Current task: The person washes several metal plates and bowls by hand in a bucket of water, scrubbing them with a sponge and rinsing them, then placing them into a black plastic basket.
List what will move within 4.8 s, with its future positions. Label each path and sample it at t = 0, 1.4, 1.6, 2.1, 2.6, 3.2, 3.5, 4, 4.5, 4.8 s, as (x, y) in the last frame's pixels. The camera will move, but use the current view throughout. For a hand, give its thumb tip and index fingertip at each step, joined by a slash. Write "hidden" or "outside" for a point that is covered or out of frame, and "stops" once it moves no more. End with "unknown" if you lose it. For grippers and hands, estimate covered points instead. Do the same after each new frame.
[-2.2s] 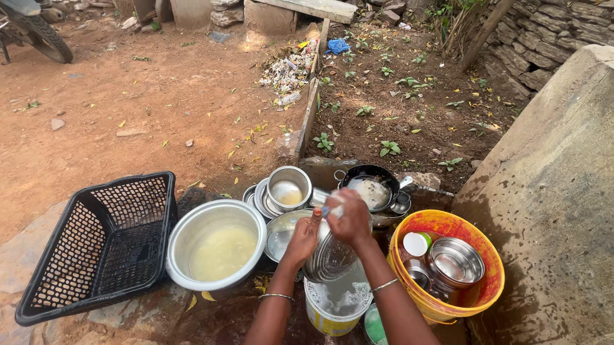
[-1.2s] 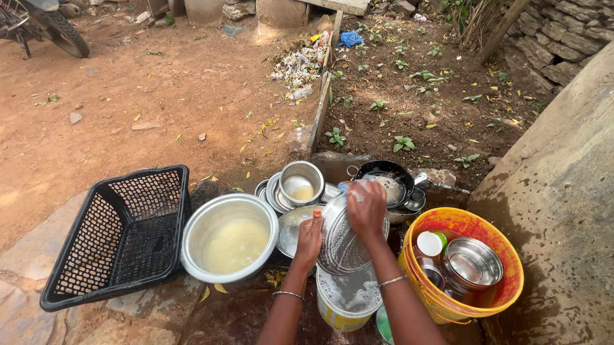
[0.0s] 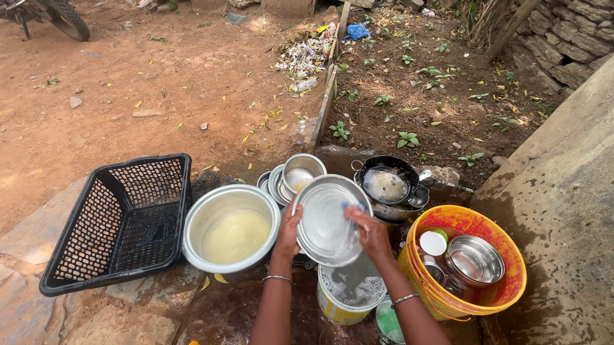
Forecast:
round steel plate: (331, 220) (342, 215) (362, 231) (347, 213) (332, 212) (344, 206) (346, 205) (344, 203) (349, 204) (345, 216)
blue scrubbing sponge: (353, 208) (364, 227) (382, 200) (362, 220) (344, 239) (339, 237) (339, 238) (350, 231) (344, 231) (375, 211)
left hand: (301, 207)/(302, 194) (314, 210)/(312, 193) (328, 218)/(330, 205) (318, 204)/(311, 200) (301, 201)/(305, 199) (309, 197)/(303, 182) (319, 204)/(311, 187) (312, 196)/(311, 183) (327, 205)/(315, 190) (315, 206)/(312, 194)
right hand: (362, 232)/(347, 217) (333, 238)/(359, 218) (338, 218)/(367, 199) (333, 243)/(326, 230) (347, 250)/(335, 244) (343, 250)/(337, 239) (335, 250)/(330, 238) (352, 243)/(342, 241) (343, 242)/(335, 231) (375, 233)/(364, 213)

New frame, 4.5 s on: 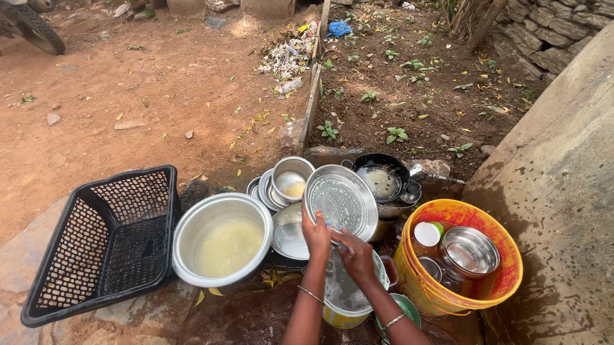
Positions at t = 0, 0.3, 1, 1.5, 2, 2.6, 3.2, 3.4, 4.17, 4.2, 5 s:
round steel plate: (341, 206) (337, 219) (373, 236) (367, 232) (361, 230) (358, 227) (307, 227) (297, 226) (311, 223) (311, 224) (282, 230)
blue scrubbing sponge: (336, 236) (366, 213) (329, 223) (356, 181) (365, 178) (357, 177) (411, 325) stops
left hand: (318, 209)/(305, 194) (306, 211)/(302, 198) (336, 228)/(338, 210) (335, 225)/(336, 208) (331, 220)/(330, 206) (332, 221)/(332, 202) (278, 221)/(274, 207) (268, 226)/(263, 215) (282, 229)/(277, 221) (282, 230)/(277, 222) (256, 242)/(245, 234)
right hand: (336, 245)/(327, 235) (368, 235)/(355, 215) (342, 211)/(325, 202) (342, 199)/(343, 199) (371, 184)/(370, 180) (356, 185)/(357, 179) (385, 284)/(392, 285) (359, 251)/(352, 253) (362, 258)/(357, 263) (363, 260)/(357, 267) (359, 263)/(349, 261)

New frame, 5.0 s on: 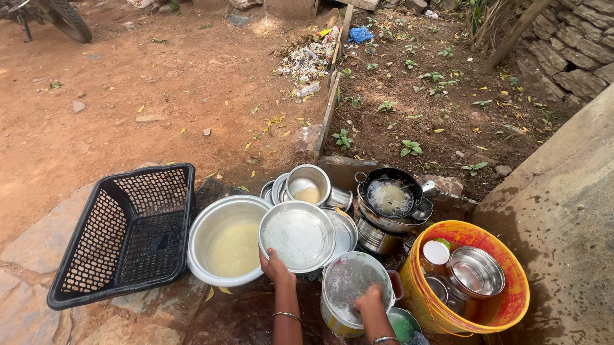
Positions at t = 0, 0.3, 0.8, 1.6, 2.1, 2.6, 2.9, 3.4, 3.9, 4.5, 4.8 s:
round steel plate: (297, 237) (317, 240) (322, 239) (328, 235) (317, 243) (332, 264) (309, 249) (352, 249) (363, 289) (353, 288) (353, 288)
left hand: (272, 247)/(262, 239) (286, 249)/(281, 240) (350, 247)/(338, 223) (351, 267)/(352, 247) (352, 280)/(354, 253) (327, 267)/(338, 241) (312, 236)/(301, 215) (362, 240)/(360, 224) (388, 337)/(387, 317) (474, 267)/(455, 262) (458, 273)/(448, 271)
right hand: (371, 273)/(361, 271) (355, 236)/(345, 236) (362, 236)/(366, 222) (371, 233)/(377, 216) (360, 245)/(365, 229) (367, 258)/(361, 256) (376, 241)/(372, 244) (389, 212)/(383, 216) (456, 236)/(453, 236) (454, 293)/(456, 283) (473, 301)/(468, 285)

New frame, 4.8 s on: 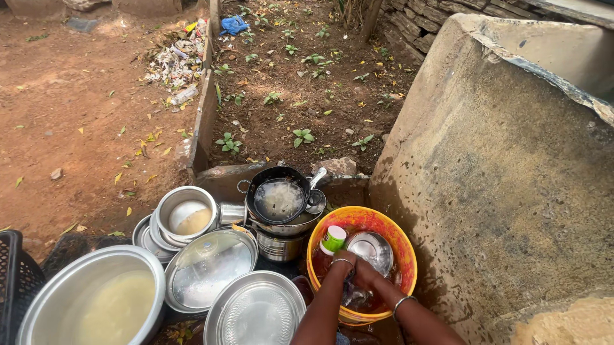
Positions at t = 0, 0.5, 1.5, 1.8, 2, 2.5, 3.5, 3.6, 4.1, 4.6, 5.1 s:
small steel bowl: (369, 253) (374, 253) (369, 250) (370, 254) (374, 259) (367, 271) (332, 245) (333, 240) (336, 221) (326, 232) (339, 217)
left hand: (355, 261)/(347, 260) (360, 254)/(353, 258) (359, 248)/(353, 252) (359, 246)/(354, 252) (358, 246)/(353, 252) (358, 241)/(356, 251) (310, 215)/(316, 226) (310, 209)/(315, 223) (316, 195)/(325, 204) (338, 177)/(343, 206) (328, 186)/(335, 204)
right hand: (368, 288)/(363, 272) (362, 287)/(366, 262) (352, 286)/(352, 263) (351, 285)/(349, 263) (362, 293)/(359, 270) (371, 302)/(362, 284) (386, 243)/(374, 239) (382, 225)/(371, 221) (347, 183)/(360, 176) (341, 202)/(338, 197) (354, 190)/(347, 194)

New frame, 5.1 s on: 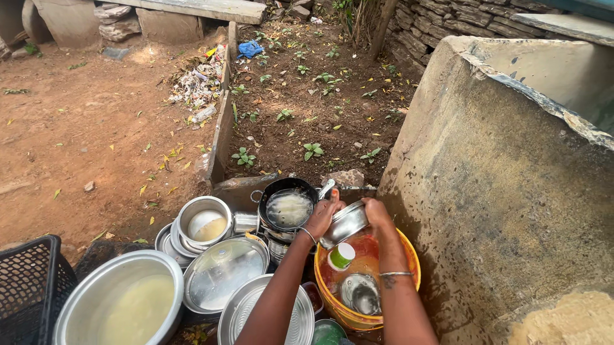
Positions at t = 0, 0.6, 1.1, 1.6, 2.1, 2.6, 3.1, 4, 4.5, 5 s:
small steel bowl: (345, 222) (339, 232) (361, 216) (344, 214) (135, 226) outside outside (42, 328) stops
green and white plastic cup: (341, 256) (341, 256) (341, 256) (341, 256) hidden hidden hidden (345, 249) (357, 250) (368, 251)
left hand: (335, 194)/(343, 212) (335, 205)/(336, 212) (369, 212)/(358, 208) (354, 220)/(317, 184) (192, 245)/(155, 192) (25, 329)/outside (64, 325)/outside (323, 224)/(320, 222) (352, 241)/(354, 246) (358, 234)/(362, 239)
right hand: (361, 199)/(354, 203) (375, 245)/(366, 245) (367, 181)/(359, 191) (352, 196)/(354, 187) (232, 220)/(239, 210) (226, 236)/(231, 235) (296, 216)/(299, 220) (348, 259)/(336, 253) (360, 256)/(361, 252) (359, 270)/(354, 254)

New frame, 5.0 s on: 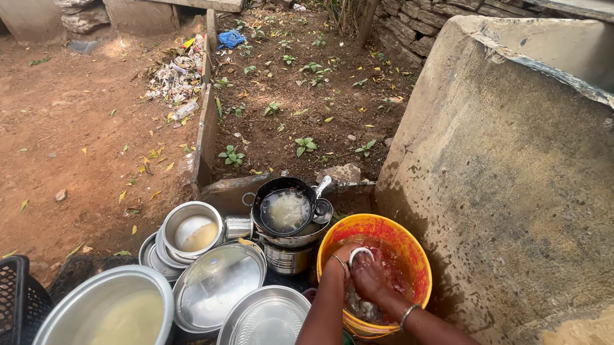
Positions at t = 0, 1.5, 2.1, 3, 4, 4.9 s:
green and white plastic cup: (361, 257) (372, 235) (375, 233) (359, 240) (367, 254) (246, 245)
left hand: (350, 241)/(354, 245) (379, 233)/(355, 226) (361, 227)/(362, 228) (356, 229)/(356, 228) (369, 244)/(360, 235) (262, 255)/(252, 220)
right hand: (352, 279)/(346, 263) (382, 213)/(369, 215) (357, 238)/(355, 236) (380, 217)/(368, 218) (374, 202)/(365, 218) (264, 224)/(270, 228)

